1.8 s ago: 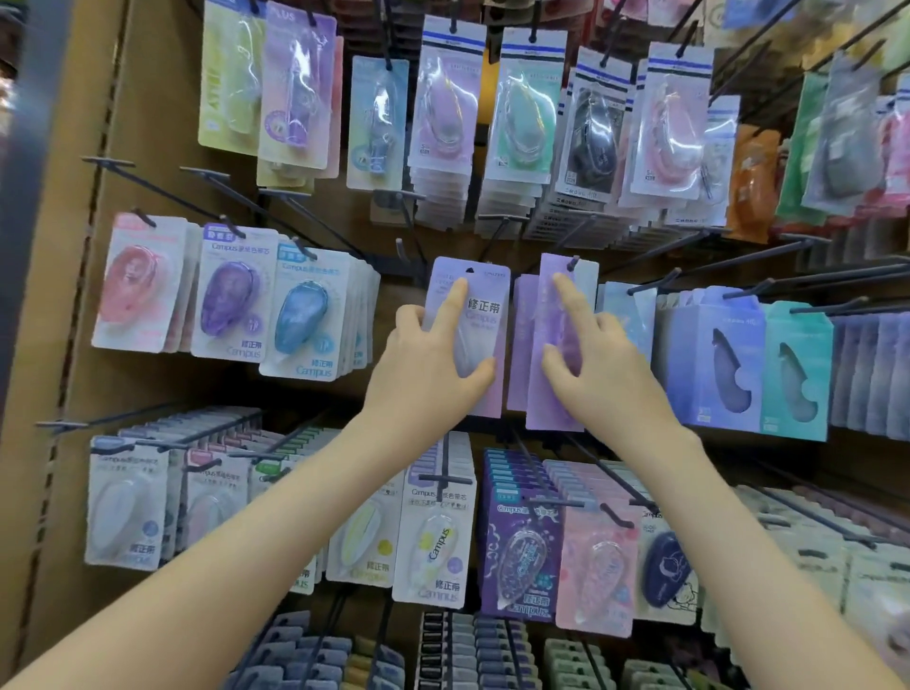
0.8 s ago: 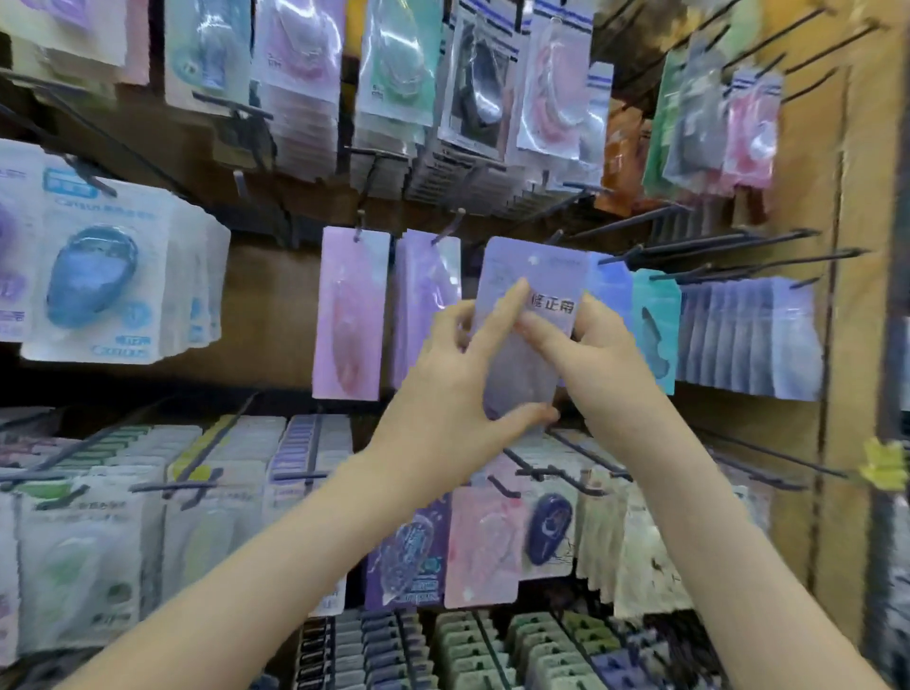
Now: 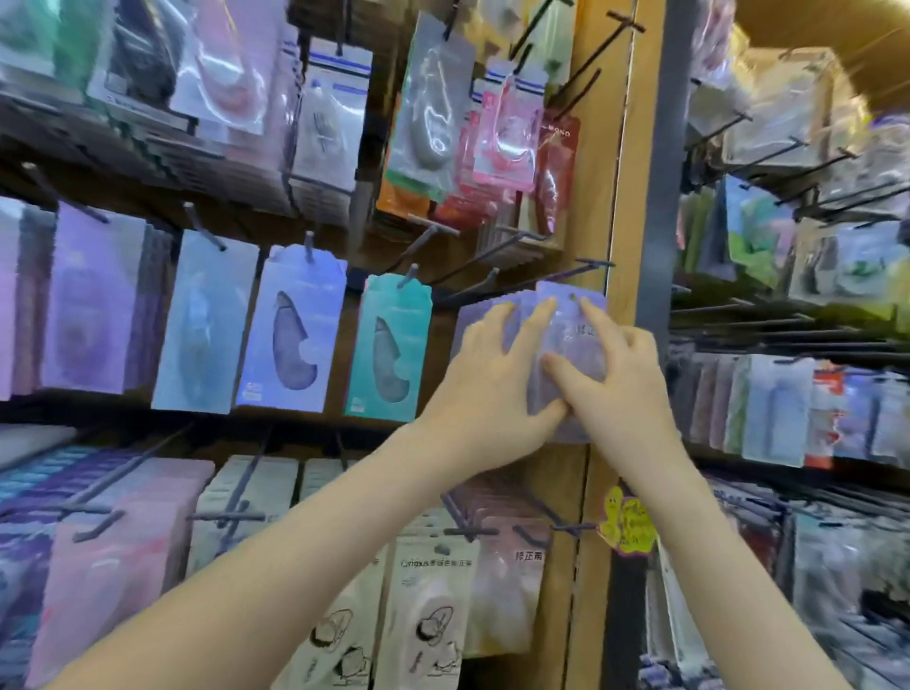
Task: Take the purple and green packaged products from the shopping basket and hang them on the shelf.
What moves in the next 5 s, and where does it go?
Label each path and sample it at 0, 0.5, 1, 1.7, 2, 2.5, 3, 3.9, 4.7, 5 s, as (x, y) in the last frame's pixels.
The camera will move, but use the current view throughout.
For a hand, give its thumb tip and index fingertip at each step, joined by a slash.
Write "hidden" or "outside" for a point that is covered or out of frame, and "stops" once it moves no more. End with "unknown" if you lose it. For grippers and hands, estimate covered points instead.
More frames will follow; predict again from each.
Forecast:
wide lavender correction tape pack: (569, 359) (553, 354) (540, 353) hidden hidden hidden hidden hidden hidden hidden
left hand: (570, 395)/(545, 298) (567, 381)/(550, 286) (516, 396)/(510, 310) unknown
right hand: (553, 345)/(584, 286) (537, 345)/(569, 303) (507, 368)/(557, 305) unknown

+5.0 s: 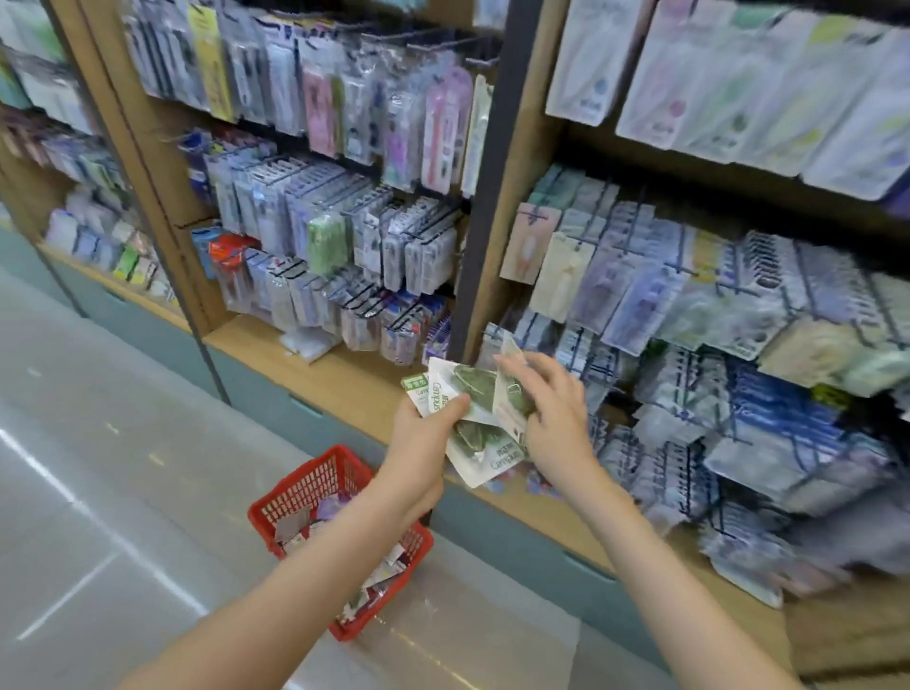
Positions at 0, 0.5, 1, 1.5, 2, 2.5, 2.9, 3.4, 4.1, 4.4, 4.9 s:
green Campus correction tape pack: (515, 391) (596, 303) (761, 55) outside outside outside outside outside stops
green Campus correction tape pack: (469, 391) (531, 295) outside outside outside outside outside outside outside outside outside
green Campus correction tape pack: (472, 438) (493, 339) (619, 105) outside outside outside outside outside outside outside outside
left hand: (467, 405)/(469, 391) (503, 300)/(508, 289) (647, 46)/(654, 24) outside outside outside outside outside outside outside outside
right hand: (548, 417)/(493, 358) (590, 315)/(597, 261) (734, 75)/(775, 31) outside outside outside outside outside outside outside outside

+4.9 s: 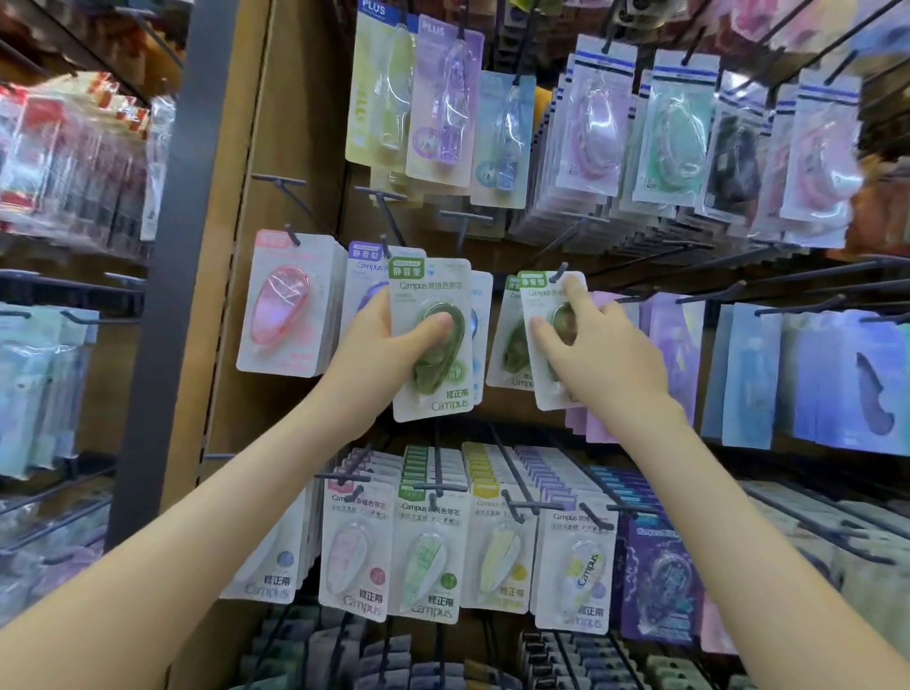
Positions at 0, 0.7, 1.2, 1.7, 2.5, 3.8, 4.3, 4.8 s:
green Campus correction tape pack: (559, 339) (540, 326) (540, 326) (540, 326) (540, 326) (540, 326) (540, 326) hidden
green Campus correction tape pack: (432, 340) (443, 409) (484, 430) (591, 308) (576, 321) (568, 326) (548, 339) (539, 335)
left hand: (444, 312)/(444, 285) (471, 375)/(488, 365) (483, 423)/(499, 397) (480, 309)/(471, 285) (546, 347)/(525, 310) (477, 350)/(466, 285) (463, 359)/(462, 293) (431, 365)/(430, 310)
right hand: (538, 312)/(567, 269) (499, 394)/(457, 316) (527, 483)/(493, 377) (569, 316)/(600, 232) (558, 307)/(590, 244) (546, 306)/(577, 243) (521, 328)/(565, 272) (489, 355)/(536, 283)

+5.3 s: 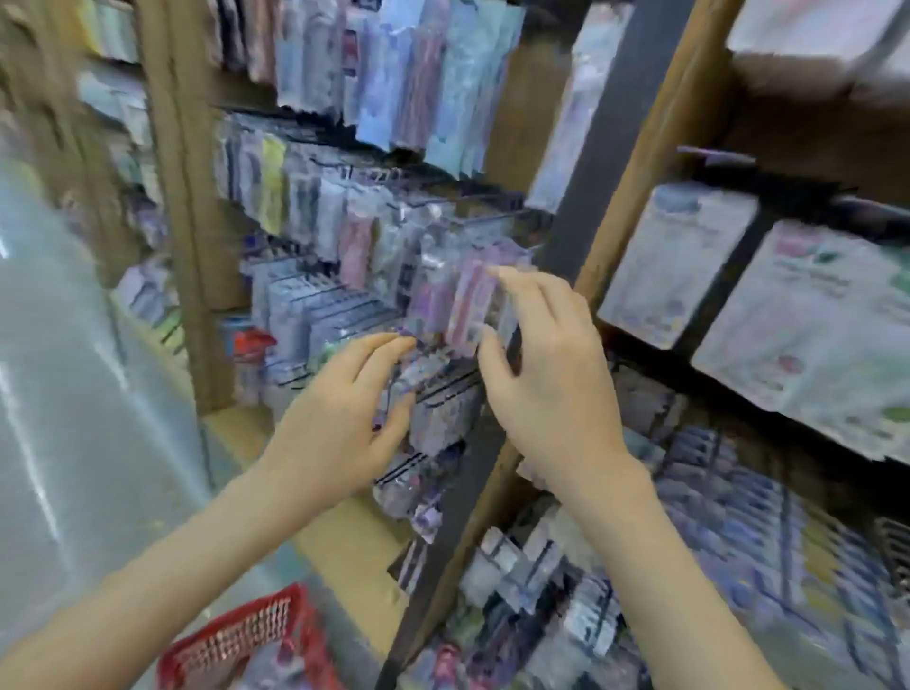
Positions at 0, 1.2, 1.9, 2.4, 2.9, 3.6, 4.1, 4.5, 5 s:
green Campus correction tape pack: hidden outside outside (214, 688) (251, 506) outside hidden hidden hidden
light blue correction tape pack: hidden outside outside (264, 667) (301, 505) hidden hidden hidden hidden
left hand: (410, 391)/(408, 343) outside outside outside/(206, 674) (262, 517)/(250, 476) unknown
right hand: (486, 330)/(493, 276) outside outside (266, 687)/(269, 638) (294, 525)/(307, 461) unknown

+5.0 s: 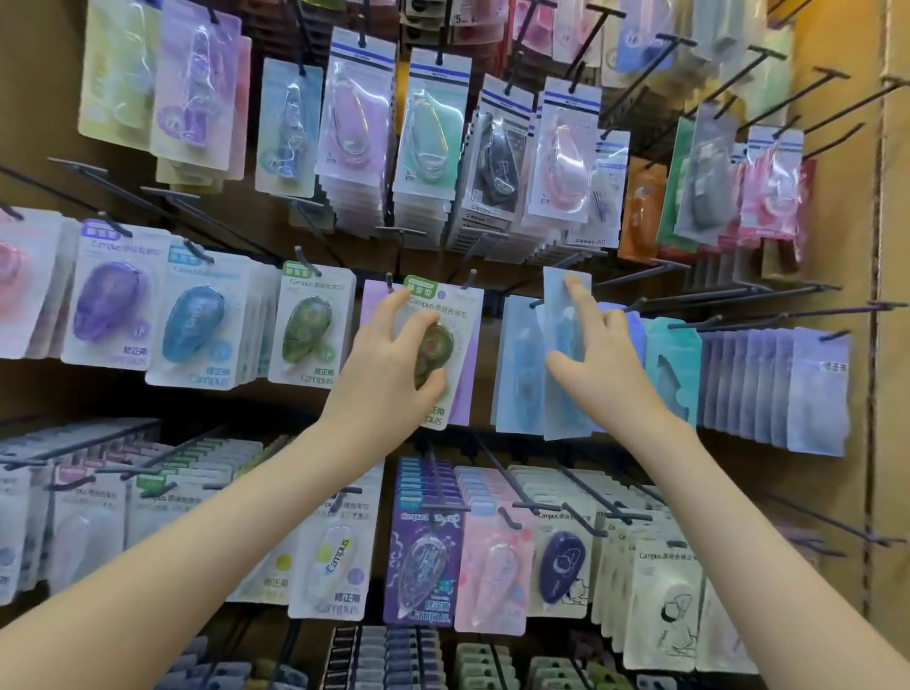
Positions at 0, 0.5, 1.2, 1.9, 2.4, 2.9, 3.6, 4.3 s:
green Campus correction tape pack: (434, 351) (451, 355) (427, 378) (272, 312) (284, 307) (306, 310) (295, 322) (248, 351)
light blue correction tape pack: (567, 351) (566, 362) (529, 369) (526, 369) (526, 369) (526, 369) (526, 369) hidden
left hand: (442, 369)/(434, 308) (452, 372)/(448, 317) (426, 403)/(425, 348) (289, 334)/(270, 274) (304, 320)/(290, 257) (322, 337)/(312, 289) (307, 342)/(297, 287) outside
right hand: (549, 346)/(566, 267) (548, 356)/(560, 278) (516, 362)/(527, 295) (357, 325)/(353, 255) (353, 354)/(374, 282) (368, 354)/(376, 284) (380, 358)/(374, 291) outside

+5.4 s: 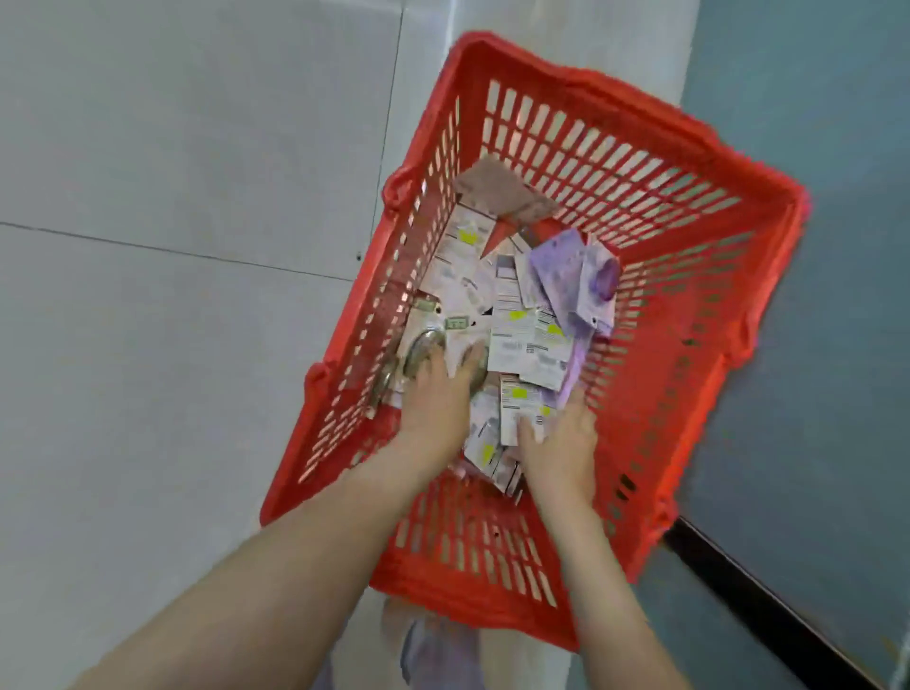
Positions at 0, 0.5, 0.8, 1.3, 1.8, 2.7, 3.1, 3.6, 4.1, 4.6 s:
narrow purple correction tape pack: hidden hidden hidden (489, 355) (448, 351) hidden hidden hidden hidden hidden
left hand: (452, 395)/(473, 339) (470, 392)/(484, 334) (468, 412)/(487, 344) (505, 378)/(503, 370) (462, 369)/(453, 355) unknown
right hand: (518, 417)/(568, 390) (519, 369)/(565, 329) (536, 404)/(568, 363) (487, 431)/(476, 391) (503, 347)/(537, 315) unknown

